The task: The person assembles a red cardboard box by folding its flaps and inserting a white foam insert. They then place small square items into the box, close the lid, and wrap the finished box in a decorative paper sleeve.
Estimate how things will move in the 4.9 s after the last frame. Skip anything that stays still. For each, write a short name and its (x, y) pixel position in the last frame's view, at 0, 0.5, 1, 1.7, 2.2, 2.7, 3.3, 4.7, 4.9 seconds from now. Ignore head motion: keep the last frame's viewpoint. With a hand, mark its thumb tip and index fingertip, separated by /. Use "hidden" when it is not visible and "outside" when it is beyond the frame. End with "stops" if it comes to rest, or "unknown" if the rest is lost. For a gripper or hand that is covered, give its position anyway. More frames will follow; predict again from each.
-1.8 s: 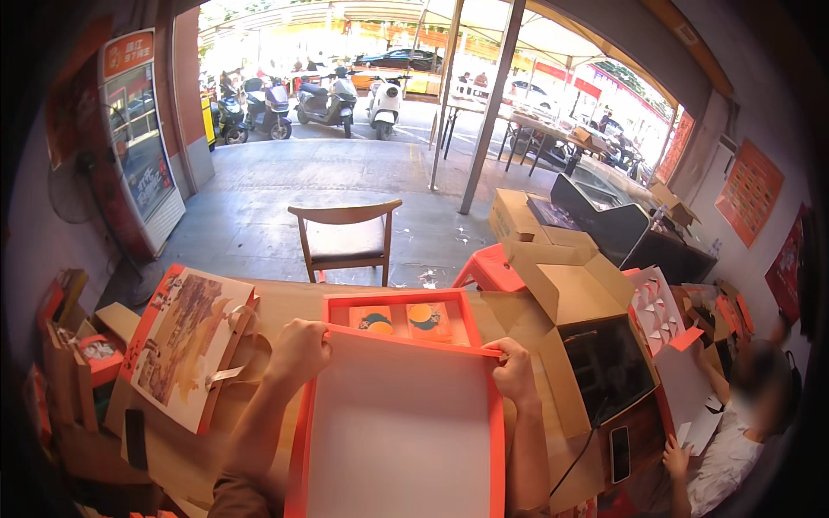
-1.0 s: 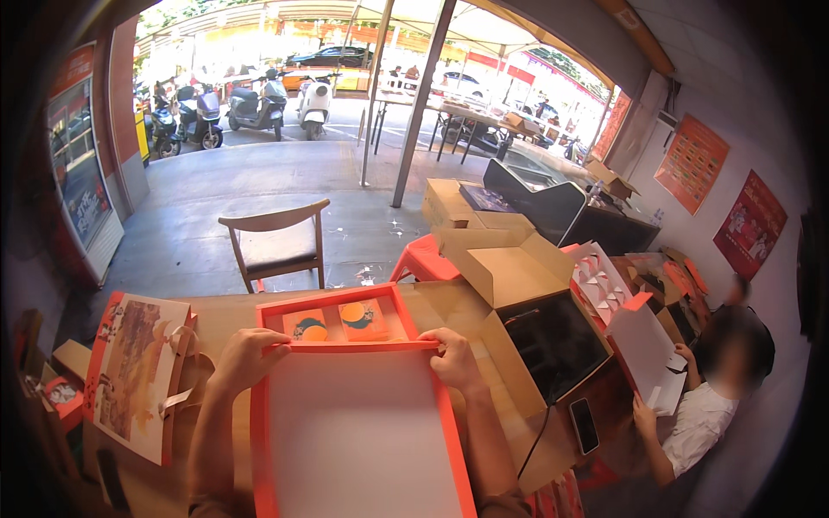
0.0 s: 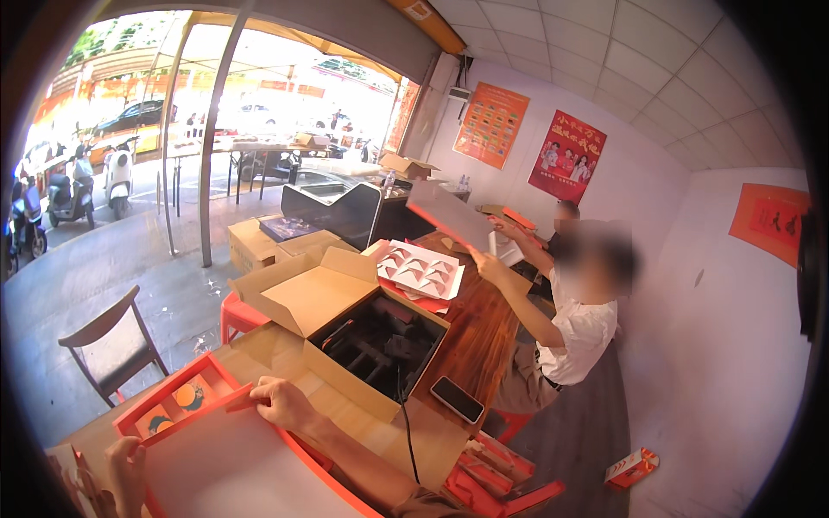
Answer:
red cardboard box lid with white interior: (240, 482) (232, 485) (236, 489) (238, 492) (230, 483) (237, 484) (240, 489) (247, 502) outside
left hand: (139, 452)/(136, 447) (144, 456)/(143, 449) (150, 455)/(151, 451) (154, 460)/(157, 456) (154, 462)/(157, 460) (159, 463)/(158, 463) (164, 462)/(161, 462) (222, 428)/(229, 402) (220, 431)/(227, 406)

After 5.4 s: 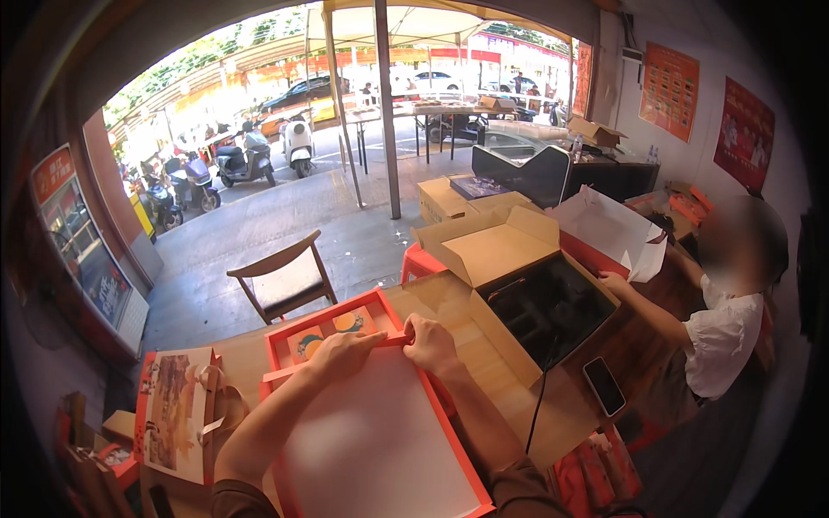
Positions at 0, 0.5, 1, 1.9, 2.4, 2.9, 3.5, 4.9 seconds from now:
left hand: (368, 347)/(382, 334) (367, 344)/(380, 335) (362, 337)/(372, 327) (364, 346)/(381, 337) (366, 350)/(379, 342) (365, 348)/(379, 342) (374, 360)/(375, 354) (379, 342)/(386, 340)
right hand: (409, 344)/(411, 329) (407, 345)/(409, 331) (403, 343)/(405, 329) (407, 341)/(401, 337) (399, 348)/(394, 345) (396, 353)/(388, 347) (401, 374)/(401, 366) (411, 352)/(411, 340)

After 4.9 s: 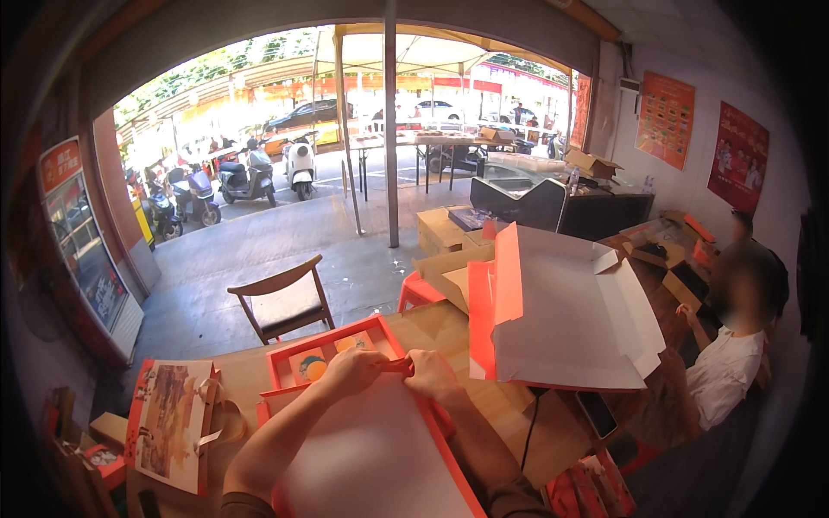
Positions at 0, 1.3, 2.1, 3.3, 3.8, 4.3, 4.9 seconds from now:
red cardboard box lid with white interior: (360, 460) (344, 416) (346, 422) (350, 421) (387, 409) (365, 426) (354, 468)
left hand: (379, 366)/(386, 364) (406, 375)/(407, 352) (405, 361)/(399, 333) (423, 418)/(413, 390) (361, 365)/(369, 347) (370, 365)/(375, 358) (375, 381)/(380, 371)
right hand: (409, 377)/(410, 365) (403, 359)/(403, 358) (406, 343)/(401, 345) (400, 354)/(397, 345) (394, 369)/(392, 362) (395, 370)/(394, 361) (400, 377)/(398, 366)

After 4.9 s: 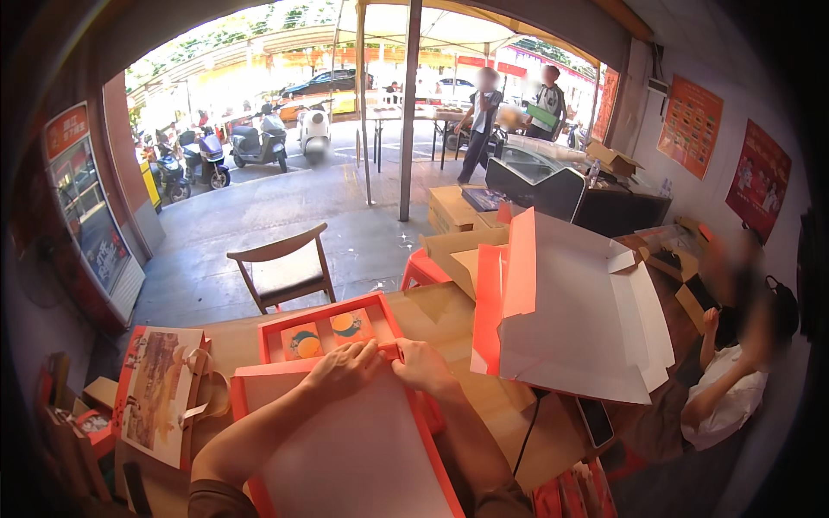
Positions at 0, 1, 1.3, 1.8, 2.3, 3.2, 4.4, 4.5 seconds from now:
red cardboard box lid with white interior: (341, 453) (337, 443) (335, 440) (345, 435) (342, 455) stops
left hand: (371, 364)/(377, 353) (369, 379)/(369, 372) (378, 369)/(377, 364) (363, 370)/(367, 359) (291, 380)/(300, 351) (282, 367)/(277, 351) (274, 390)/(264, 375) (274, 389)/(263, 374)
right hand: (398, 361)/(397, 348) (394, 368)/(392, 359) (393, 367)/(388, 362) (411, 365)/(404, 359) (403, 374)/(396, 365) (399, 376)/(396, 367) (396, 374)/(390, 363) (395, 374)/(389, 362)

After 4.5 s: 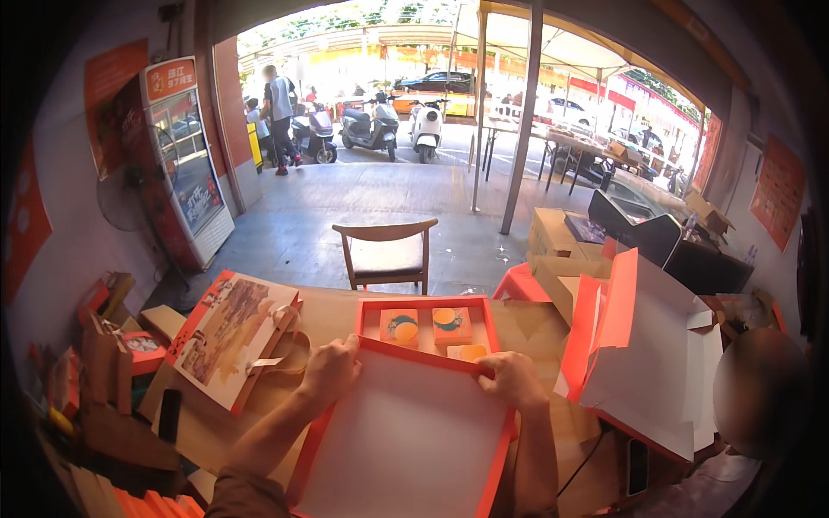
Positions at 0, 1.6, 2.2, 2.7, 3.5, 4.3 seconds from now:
red cardboard box lid with white interior: (407, 438) (417, 434) (421, 427) (416, 447) (409, 434) (404, 437)
left hand: (358, 363)/(351, 346) (449, 372)/(445, 372) (457, 361)/(458, 357) (413, 359)/(421, 340) (399, 357)/(411, 342) (418, 360)/(436, 345)
right hand: (481, 376)/(478, 364) (483, 378)/(480, 368) (488, 370)/(481, 363) (477, 368)/(478, 369) (485, 389)/(490, 378) (492, 402)/(488, 364)

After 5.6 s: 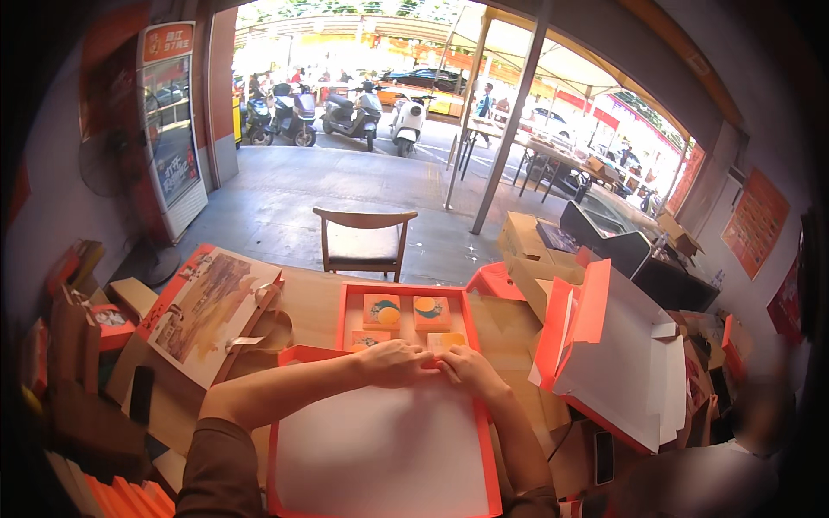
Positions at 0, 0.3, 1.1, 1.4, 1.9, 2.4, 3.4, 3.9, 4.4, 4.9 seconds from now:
red cardboard box lid with white interior: (382, 438) (375, 439) (384, 433) (384, 438) (385, 438) (383, 434) (388, 441) (389, 442) (383, 416) (394, 427)
left hand: (418, 373)/(426, 365) (302, 341)/(299, 314) (336, 350)/(341, 326) (339, 348)/(337, 336) (340, 353)/(339, 328) (330, 354)/(329, 341) (331, 368)/(337, 356) (333, 361)/(338, 350) (397, 321)/(407, 314) (434, 346)/(440, 339)
right hand: (442, 364)/(439, 358) (449, 375)/(454, 372) (466, 393)/(472, 383) (463, 393)/(470, 383) (460, 392)/(461, 383) (459, 387)/(458, 379) (456, 386)/(458, 384) (456, 385)/(459, 383) (448, 378)/(455, 363) (453, 359)/(461, 338)

